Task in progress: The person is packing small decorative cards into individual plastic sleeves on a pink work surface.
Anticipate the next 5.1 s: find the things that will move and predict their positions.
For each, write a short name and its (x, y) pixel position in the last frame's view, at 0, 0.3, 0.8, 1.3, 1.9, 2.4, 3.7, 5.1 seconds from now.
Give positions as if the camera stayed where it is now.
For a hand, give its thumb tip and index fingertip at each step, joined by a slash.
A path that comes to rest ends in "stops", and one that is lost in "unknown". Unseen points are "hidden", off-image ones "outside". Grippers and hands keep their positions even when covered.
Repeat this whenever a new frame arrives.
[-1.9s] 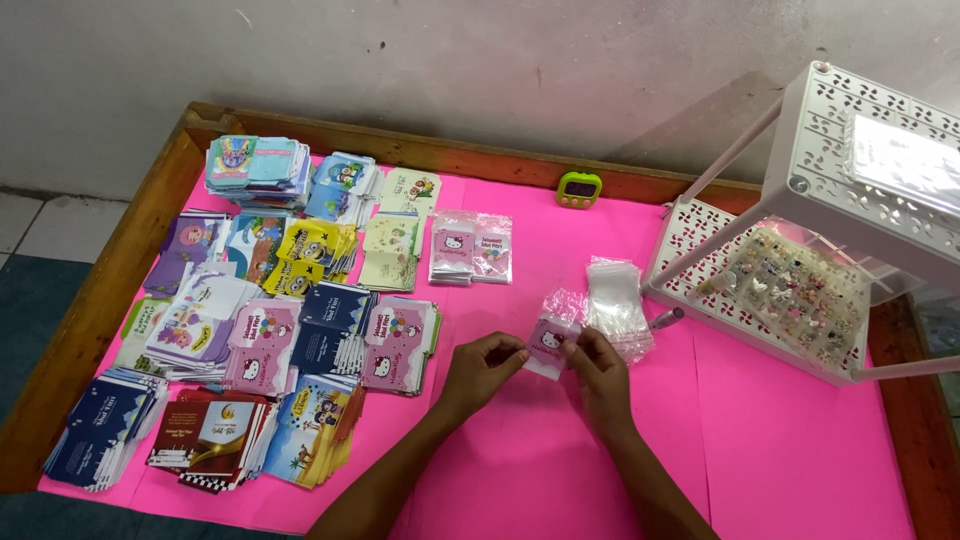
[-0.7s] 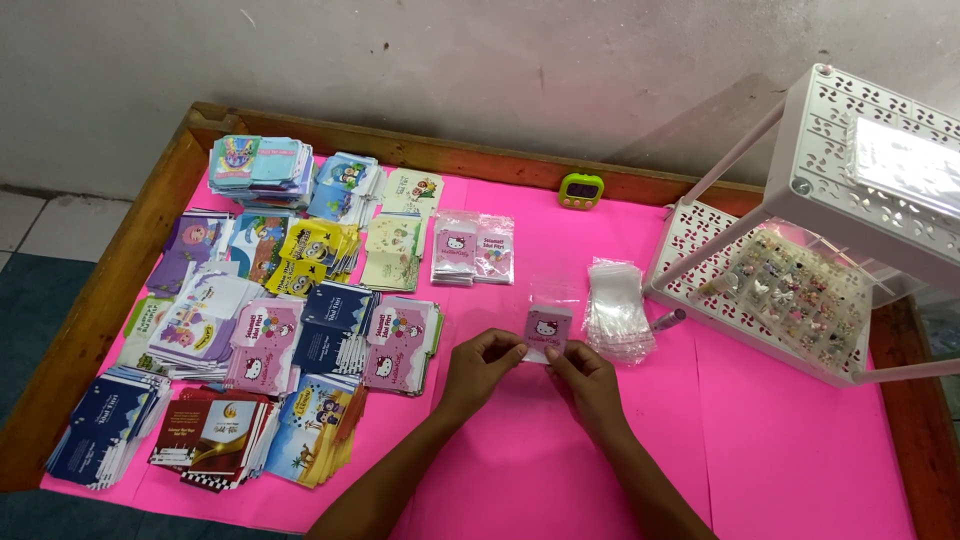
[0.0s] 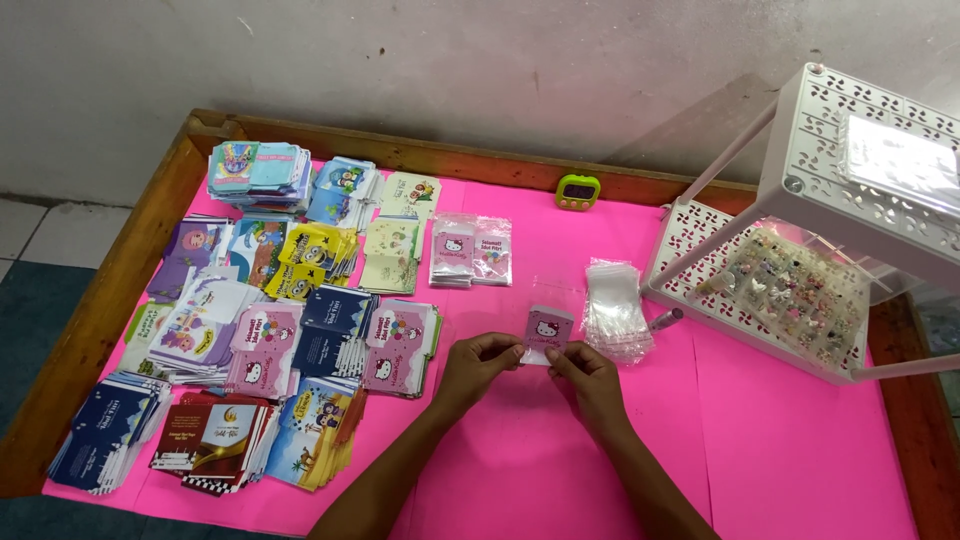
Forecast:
pink Hello Kitty card in clear sleeve: (547, 328) (547, 330) (544, 330) (537, 327) (548, 331) (543, 318) (490, 252) (492, 253)
left hand: (522, 350)/(525, 342) (525, 351)/(524, 346) (525, 351)/(522, 345) (517, 348)/(517, 348) (529, 352)/(526, 352) (521, 349)/(519, 346) (526, 356)/(525, 341) (434, 312)/(434, 296)
right hand: (548, 356)/(550, 360) (549, 355)/(552, 359) (544, 357)/(546, 361) (550, 352)/(547, 348) (541, 362)/(551, 339) (557, 362)/(558, 341) (505, 273)/(509, 265) (537, 366)/(537, 353)

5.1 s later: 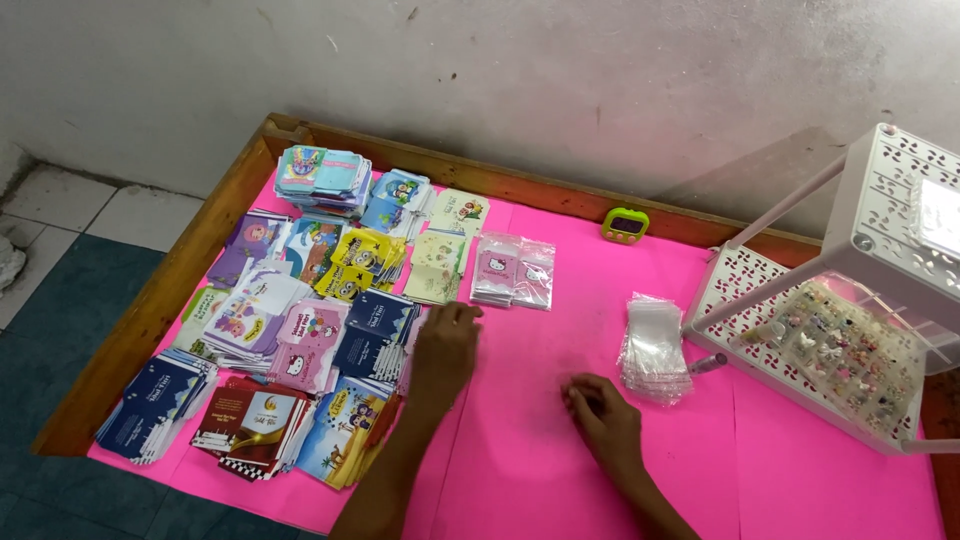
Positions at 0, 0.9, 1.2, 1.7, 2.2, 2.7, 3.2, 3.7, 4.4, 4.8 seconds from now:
unfolded pink Hello Kitty card with white back: (439, 358) (439, 358) (439, 358) (439, 358) (439, 358) (441, 359) (471, 361) (567, 384) (563, 400) (557, 388)
small purple pen-like tool: (708, 363) (708, 363) (708, 363) (708, 363) (708, 363) (708, 363) (708, 363) (708, 363) (709, 369) (593, 394)
left hand: (475, 327)/(476, 312) (460, 323)/(455, 314) (458, 321)/(458, 312) (460, 323)/(459, 311) (458, 323)/(459, 312) (456, 322)/(459, 311) (469, 322)/(465, 317) (568, 407)/(579, 415) (568, 431)/(578, 403) (562, 417)/(572, 387)
right hand: (572, 394)/(572, 381) (569, 395)/(573, 384) (569, 396)/(573, 385) (568, 395)/(571, 386) (568, 395)/(570, 386) (568, 396)/(570, 386) (568, 396)/(570, 388) (653, 382)/(676, 375) (700, 366)/(726, 361) (580, 398)/(583, 381)

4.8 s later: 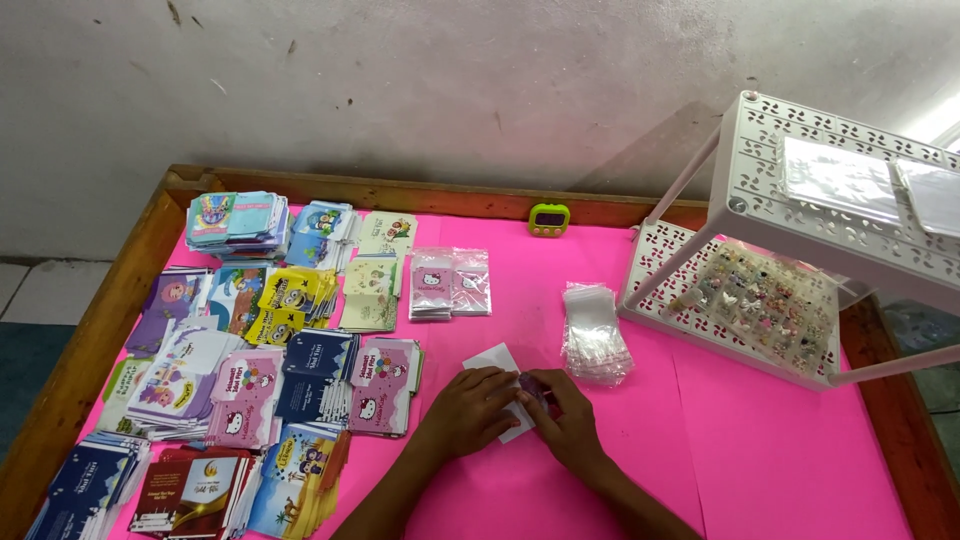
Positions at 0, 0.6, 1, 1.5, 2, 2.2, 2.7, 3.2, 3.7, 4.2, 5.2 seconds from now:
small purple pen-like tool: (537, 390) (548, 388) (553, 391) (543, 405) (544, 400) (538, 408) (538, 387) (525, 378) (529, 378) (522, 443) (514, 371)
left hand: (513, 418)/(518, 387) (503, 398)/(509, 375) (499, 394)/(501, 375) (498, 389)/(494, 373) (497, 388)/(498, 383) (499, 392)/(499, 384) (500, 393)/(500, 390) (499, 393)/(498, 393) (499, 397)/(498, 394) (490, 396)/(496, 393) (500, 394)/(502, 393)
right hand: (524, 396)/(526, 380) (533, 386)/(536, 372) (536, 386)/(539, 374) (528, 405)/(534, 398) (530, 399)/(535, 398) (525, 407)/(529, 402) (521, 384)/(528, 377) (508, 376)/(516, 369) (510, 379)/(518, 370) (506, 448)/(509, 438) (497, 369)/(505, 362)

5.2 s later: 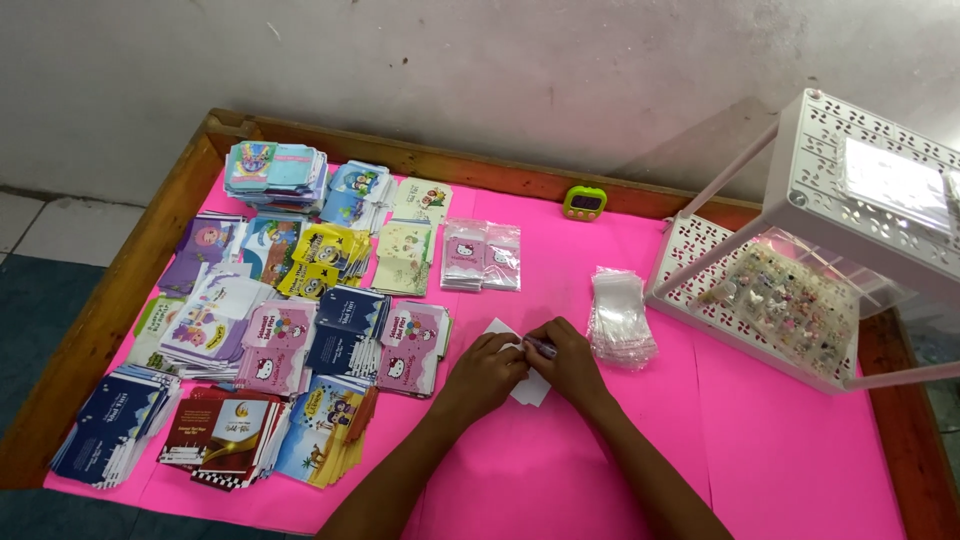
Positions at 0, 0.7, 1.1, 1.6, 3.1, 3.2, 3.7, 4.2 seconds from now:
small purple pen-like tool: (540, 348) (548, 353) (548, 410) (549, 408) (561, 395) (547, 412) (550, 406) (542, 348)
left hand: (526, 369)/(527, 368) (525, 369)/(524, 369) (522, 373)/(523, 367) (518, 378)/(528, 355) (524, 372)/(534, 348) (519, 375)/(530, 346) (524, 373)/(534, 347) (526, 370)/(524, 365)
right hand: (525, 345)/(533, 338) (531, 350)/(538, 343) (534, 408)/(538, 399) (536, 409)/(540, 402) (545, 393)/(553, 383) (534, 414)/(536, 404) (534, 408)/(539, 397) (529, 347)/(535, 338)

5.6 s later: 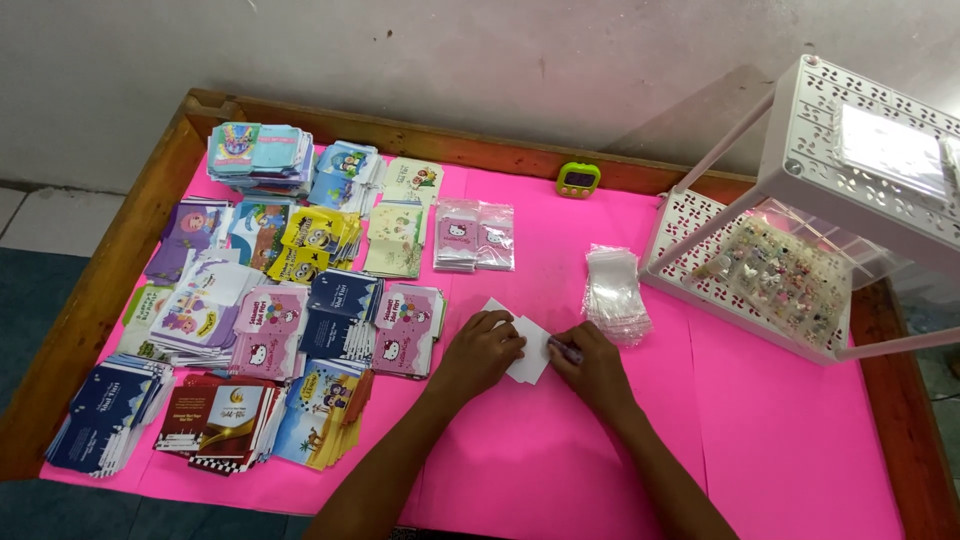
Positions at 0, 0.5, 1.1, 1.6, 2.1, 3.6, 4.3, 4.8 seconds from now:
small purple pen-like tool: (567, 353) (555, 342) (539, 328) (562, 360) (566, 352) (552, 339) (571, 350) (566, 356)
right hand: (548, 351)/(558, 342) (537, 341)/(546, 334) (523, 327)/(530, 318) (546, 359)/(555, 349) (551, 352)/(560, 342) (536, 339)/(544, 330) (556, 347)/(565, 342) (549, 357)/(559, 348)

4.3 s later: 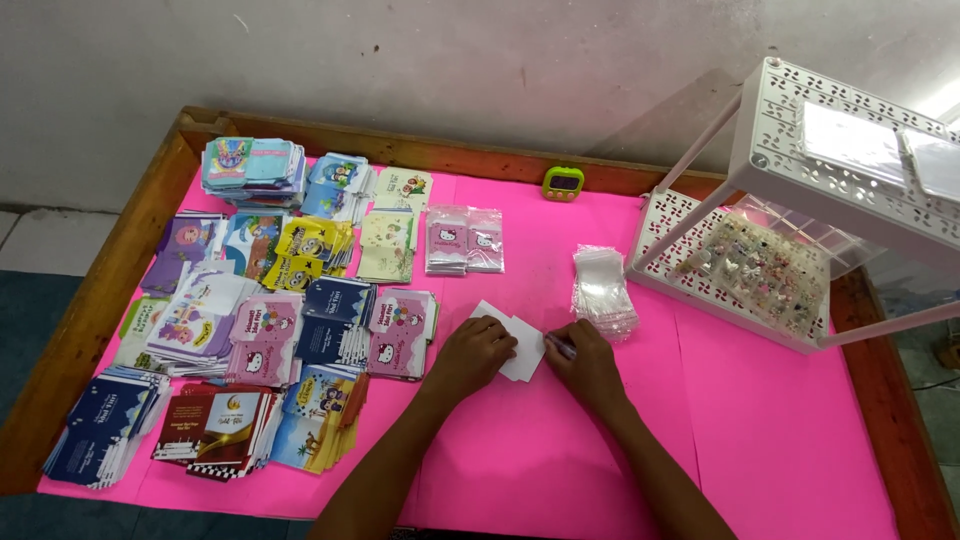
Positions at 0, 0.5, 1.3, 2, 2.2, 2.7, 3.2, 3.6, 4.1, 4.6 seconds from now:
small purple pen-like tool: (561, 347) (556, 353) (570, 283) stops
left hand: (513, 350)/(511, 345) (511, 349)/(513, 340) (524, 404)/(524, 349) (520, 371)/(521, 359) (519, 367)/(511, 366) (517, 370)/(519, 364) (515, 369)/(523, 366) (517, 370)/(523, 366) (515, 371)/(522, 367) (507, 373)/(522, 367)
right hand: (546, 344)/(555, 339) (540, 354)/(549, 344) (560, 286)/(573, 275) (536, 351)/(539, 344) (537, 364)/(540, 357) (539, 368)/(545, 364) (539, 365)/(547, 362) (540, 366)/(547, 356) stops

